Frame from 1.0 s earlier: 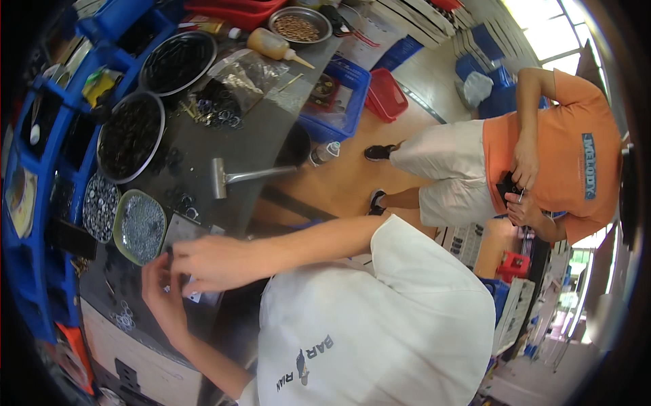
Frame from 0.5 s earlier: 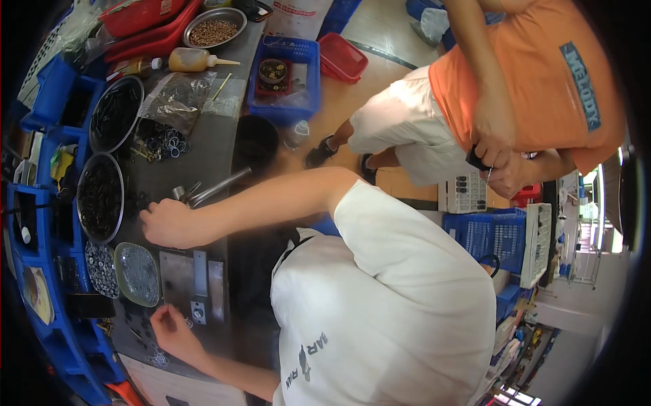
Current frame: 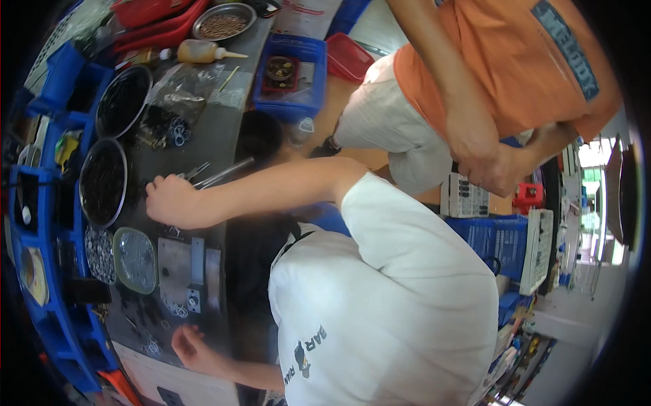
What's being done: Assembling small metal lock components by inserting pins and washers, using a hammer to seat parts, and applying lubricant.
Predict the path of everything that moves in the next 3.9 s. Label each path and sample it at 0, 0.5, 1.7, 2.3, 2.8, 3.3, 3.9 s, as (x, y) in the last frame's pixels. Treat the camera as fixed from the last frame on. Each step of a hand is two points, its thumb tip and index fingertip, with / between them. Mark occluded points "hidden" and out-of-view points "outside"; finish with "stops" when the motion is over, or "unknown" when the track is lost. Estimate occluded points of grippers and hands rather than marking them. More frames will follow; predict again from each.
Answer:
grey metal lock handle with cylinder: (196, 273) (195, 279) (189, 277) (204, 294) (206, 288) stops
yellow-handled pliers: hidden (188, 210) (216, 251) (110, 188) (109, 152) (228, 199) (201, 209)
dark metal lock plate with holes: (169, 396) (169, 396) (169, 396) (169, 396) (169, 396) (164, 387) (198, 364)
left hand: (183, 324)/(184, 324) (205, 306)/(199, 304) (205, 276)/(181, 285) (209, 298)/(176, 290) (182, 381)/(176, 380) (170, 380)/(167, 391) (207, 376)/(183, 353)
right hand: (172, 210)/(168, 202) (188, 219)/(182, 212) (200, 272)/(189, 269) (113, 195)/(107, 193) (104, 167)/(105, 161) (219, 207)/(217, 199) (190, 182)/(194, 209)

